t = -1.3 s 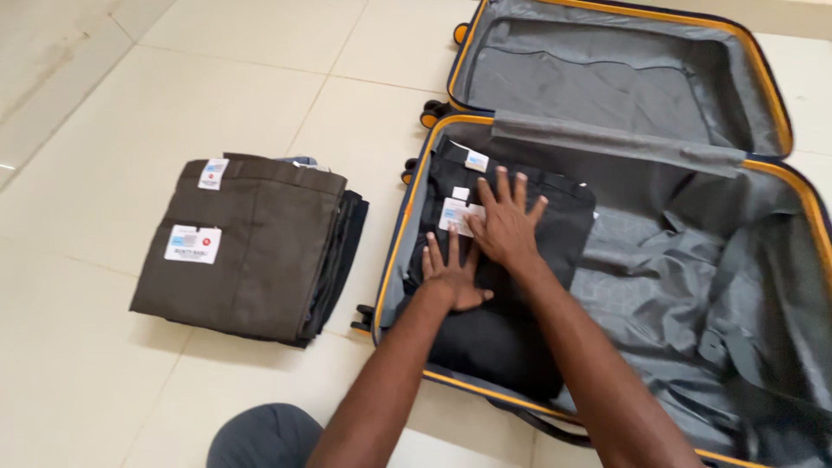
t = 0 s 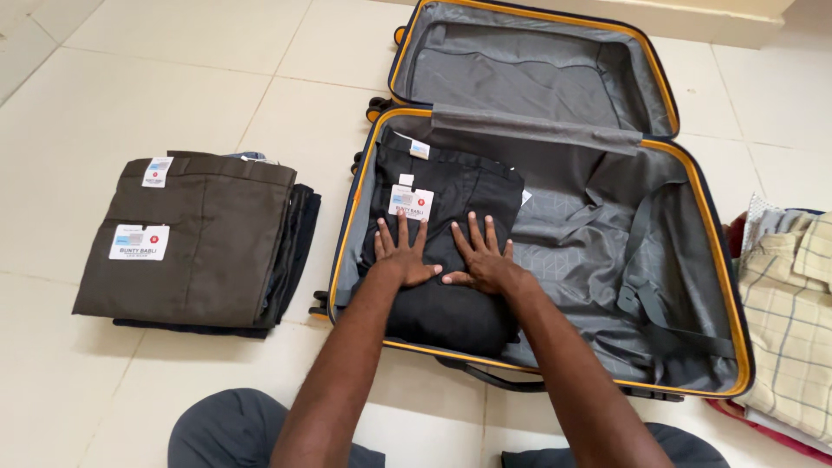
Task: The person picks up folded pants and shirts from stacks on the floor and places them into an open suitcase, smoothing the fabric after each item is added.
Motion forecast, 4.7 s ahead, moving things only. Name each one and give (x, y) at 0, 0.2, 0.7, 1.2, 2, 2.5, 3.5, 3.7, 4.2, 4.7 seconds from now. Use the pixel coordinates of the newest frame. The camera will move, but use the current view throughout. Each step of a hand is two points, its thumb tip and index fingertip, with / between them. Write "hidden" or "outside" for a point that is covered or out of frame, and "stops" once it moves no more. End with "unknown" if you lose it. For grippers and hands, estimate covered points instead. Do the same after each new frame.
left hand: (441, 271)/(424, 220) (441, 270)/(424, 218) (441, 270)/(425, 217) (442, 268)/(426, 217) (441, 267)/(426, 217) (442, 267)/(425, 218) (435, 272)/(423, 237) (427, 286)/(419, 251) stops
right hand: (443, 283)/(454, 227) (442, 282)/(455, 226) (428, 280)/(440, 222) (431, 278)/(443, 230) (429, 279)/(441, 229) (431, 277)/(439, 239) (434, 275)/(442, 248) unknown

